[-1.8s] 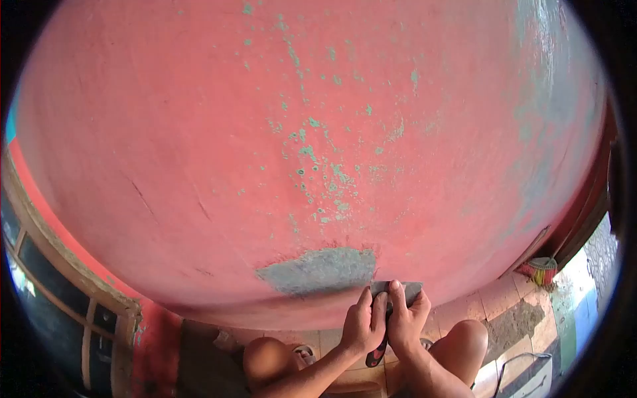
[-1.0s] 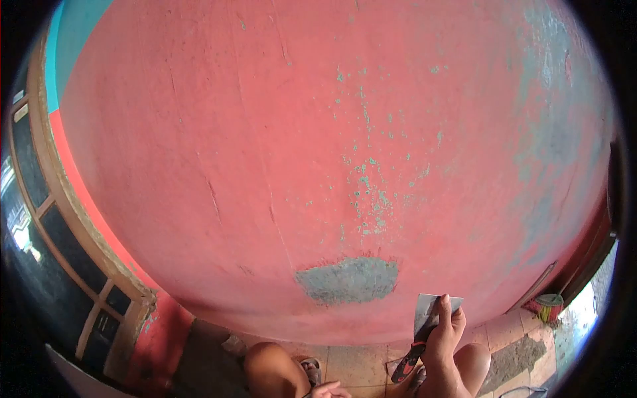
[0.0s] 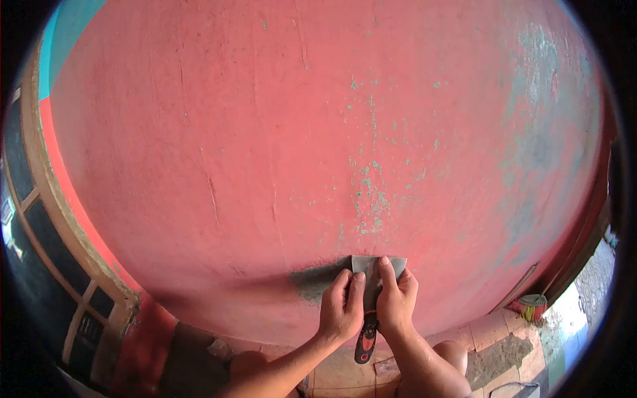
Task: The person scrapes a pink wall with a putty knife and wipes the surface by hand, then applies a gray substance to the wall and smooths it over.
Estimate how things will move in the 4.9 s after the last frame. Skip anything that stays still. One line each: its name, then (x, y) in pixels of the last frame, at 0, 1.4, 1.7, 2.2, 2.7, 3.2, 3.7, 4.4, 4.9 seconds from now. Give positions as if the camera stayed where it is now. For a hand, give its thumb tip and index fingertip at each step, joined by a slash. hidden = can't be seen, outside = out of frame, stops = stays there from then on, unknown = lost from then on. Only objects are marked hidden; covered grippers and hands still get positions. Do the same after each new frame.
left hand: (359, 275)/(359, 286) (364, 265)/(376, 275) (363, 268)/(374, 278) (361, 267)/(369, 277) (355, 268)/(364, 281) (357, 271)/(367, 281) (360, 264)/(367, 272) (373, 271)/(375, 281) (372, 273)/(378, 280)

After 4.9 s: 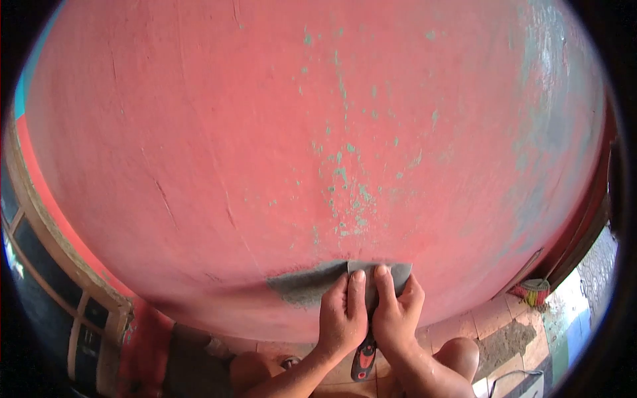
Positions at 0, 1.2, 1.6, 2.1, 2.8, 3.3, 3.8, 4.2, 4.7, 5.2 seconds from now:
putty knife with black and red handle: (371, 303) (366, 301) (366, 304) (373, 302) (377, 305) (380, 304) (380, 294) (382, 304) stops
left hand: (359, 280)/(367, 286) (355, 272)/(361, 278) (354, 271)/(362, 282) (360, 275)/(372, 279) (368, 281)/(374, 290) (371, 280)/(375, 291) (370, 271)/(375, 284) (372, 278)/(378, 290) stops
right hand: (383, 272)/(378, 280) (377, 266)/(373, 274) (378, 268)/(374, 275) (385, 267)/(380, 275) (389, 268)/(384, 277) (392, 267)/(387, 276) (395, 254)/(388, 262) (399, 265)/(395, 270) (398, 264)/(393, 271) (396, 266)/(392, 274)

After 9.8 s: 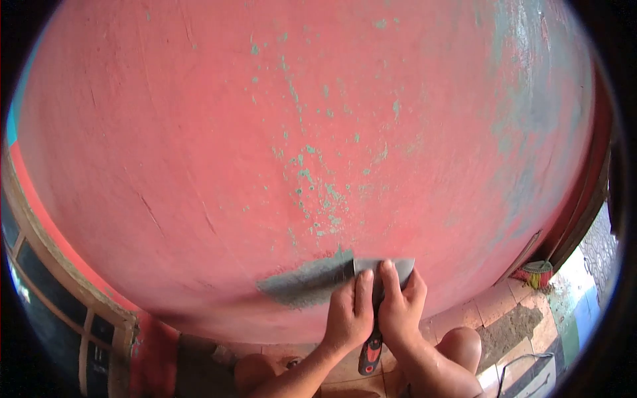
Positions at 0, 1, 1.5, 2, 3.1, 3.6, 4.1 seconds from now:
left hand: (368, 273)/(372, 287) (372, 272)/(379, 281) (374, 274)/(378, 285) (370, 266)/(377, 277) (370, 262)/(379, 274) (369, 267)/(379, 276) (373, 270)/(379, 284)

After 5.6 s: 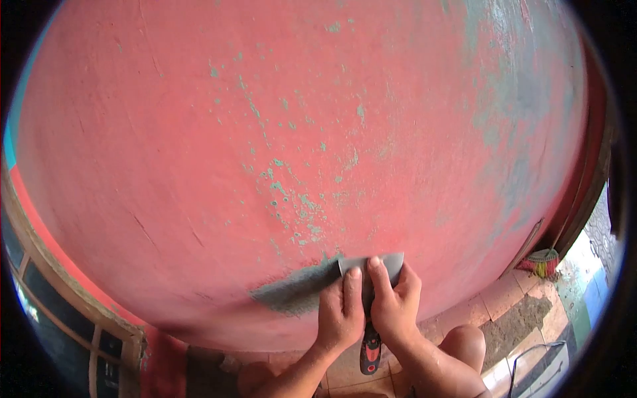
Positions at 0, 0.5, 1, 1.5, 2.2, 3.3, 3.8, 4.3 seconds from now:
putty knife with black and red handle: (367, 298) (376, 302) (381, 302) (381, 302) (379, 302) (378, 303) (379, 306) (383, 293)
left hand: (354, 270)/(366, 278) (364, 280)/(373, 289) (372, 279)/(380, 286) (371, 278)/(378, 287) (370, 278)/(376, 286) (364, 287)/(372, 282) (361, 283)/(373, 297) (367, 273)/(377, 291)
right hand: (377, 258)/(374, 268) (381, 265)/(378, 274) (387, 267)/(384, 277) (387, 268)/(384, 279) (385, 265)/(383, 276) (384, 271)/(376, 280) (382, 270)/(377, 277) (384, 256)/(381, 266)

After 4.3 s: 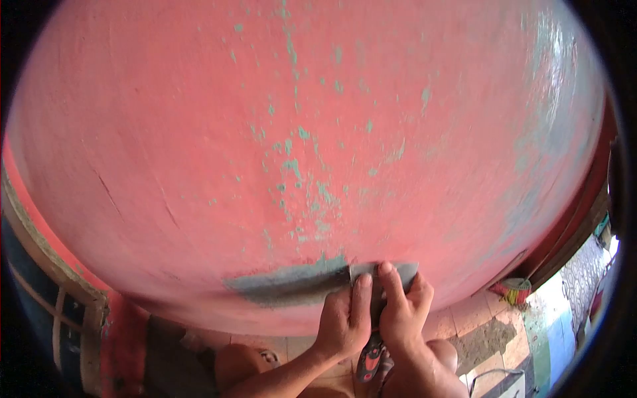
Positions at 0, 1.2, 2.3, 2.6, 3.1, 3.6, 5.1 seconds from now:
putty knife with black and red handle: (378, 304) (375, 305) (372, 309) (373, 306) (374, 308) (372, 310) (366, 315)
right hand: (387, 265)/(381, 274) (384, 268)/(378, 280) (383, 270)/(376, 281) (383, 273)/(377, 285) (387, 270)/(380, 280) (383, 271)/(378, 282) (377, 277)/(371, 288)

